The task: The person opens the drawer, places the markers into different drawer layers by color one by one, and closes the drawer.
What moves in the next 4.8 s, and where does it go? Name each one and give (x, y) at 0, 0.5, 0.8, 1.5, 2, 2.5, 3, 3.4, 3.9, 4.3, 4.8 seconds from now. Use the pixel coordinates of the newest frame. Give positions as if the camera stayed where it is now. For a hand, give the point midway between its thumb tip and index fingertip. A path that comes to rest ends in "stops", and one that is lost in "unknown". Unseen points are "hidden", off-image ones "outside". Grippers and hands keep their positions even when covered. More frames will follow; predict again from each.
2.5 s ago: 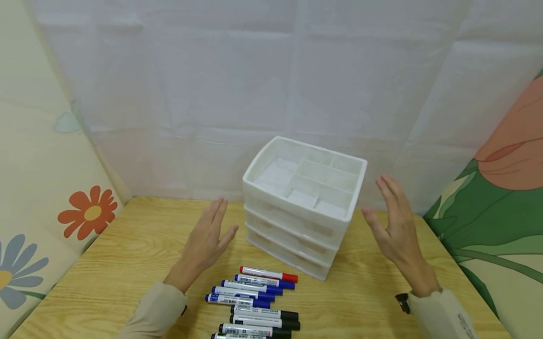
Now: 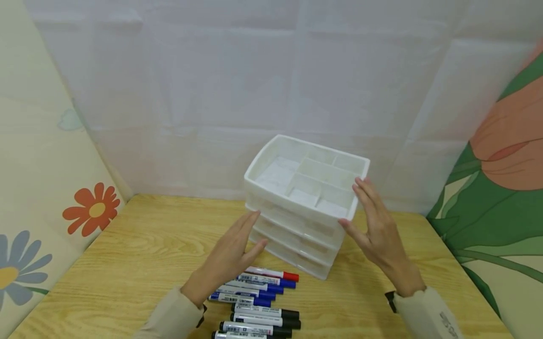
left hand: (268, 227) (274, 230) (277, 230) (282, 230) (287, 227) (290, 224) (291, 222) (293, 222) (293, 224) (292, 227) (289, 231)

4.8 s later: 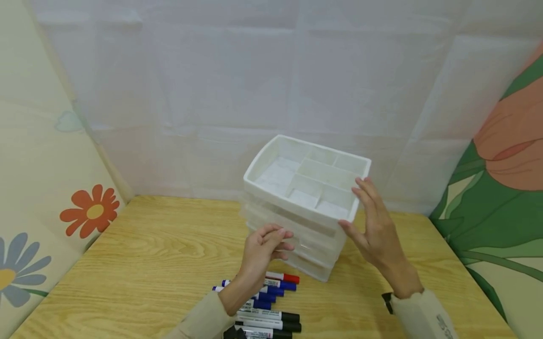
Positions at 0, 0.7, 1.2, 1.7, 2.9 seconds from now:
left hand: (289, 233) (286, 239) (284, 243) (283, 246) (279, 258)

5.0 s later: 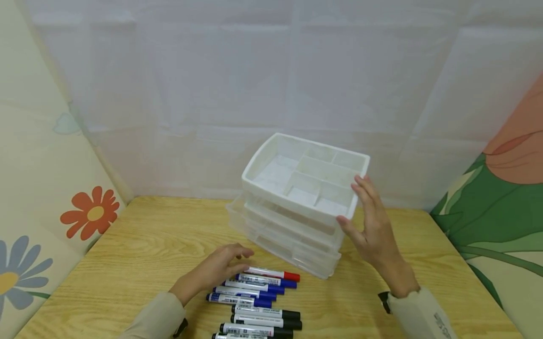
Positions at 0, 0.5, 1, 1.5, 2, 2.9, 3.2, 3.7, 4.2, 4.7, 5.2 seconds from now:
red-capped marker: (271, 273) (271, 273) (271, 273) (270, 270) (267, 270) (268, 266) (271, 266) (271, 259) (275, 245) (280, 225) (285, 218)
left hand: (255, 265) (256, 270) (256, 271) (255, 268) (253, 268) (253, 264) (254, 264) (251, 255) (252, 240) (258, 222) (266, 213)

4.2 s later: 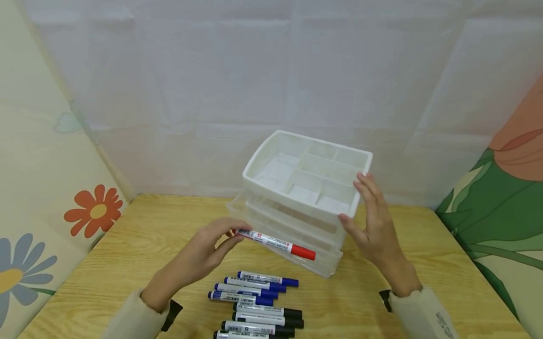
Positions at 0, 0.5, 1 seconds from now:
red-capped marker: (274, 243) (278, 223) (284, 216)
left hand: (251, 237) (256, 219) (265, 211)

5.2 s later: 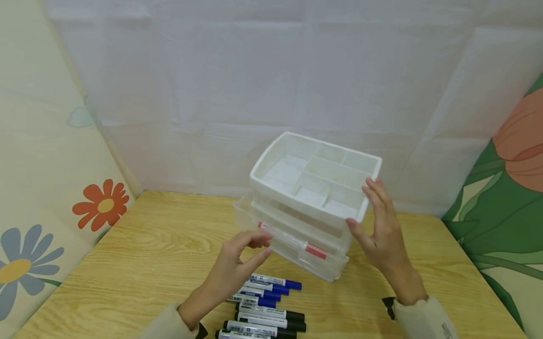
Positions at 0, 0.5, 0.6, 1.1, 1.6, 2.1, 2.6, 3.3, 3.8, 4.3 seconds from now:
translucent top drawer: (292, 233) (292, 233) (292, 233) (292, 231) (294, 226) (298, 221) (300, 216) stops
left hand: (275, 247) (280, 248) (281, 247) (286, 242) (290, 235) (294, 227) (300, 222) (297, 222) (287, 231) (289, 238)

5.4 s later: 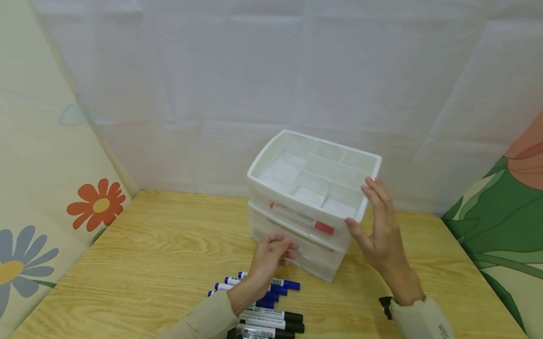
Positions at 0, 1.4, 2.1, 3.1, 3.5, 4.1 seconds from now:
translucent middle drawer: (294, 240) (287, 251) (284, 257) stops
left hand: (293, 241) (282, 257) (280, 265) (268, 276) (251, 269) (241, 274)

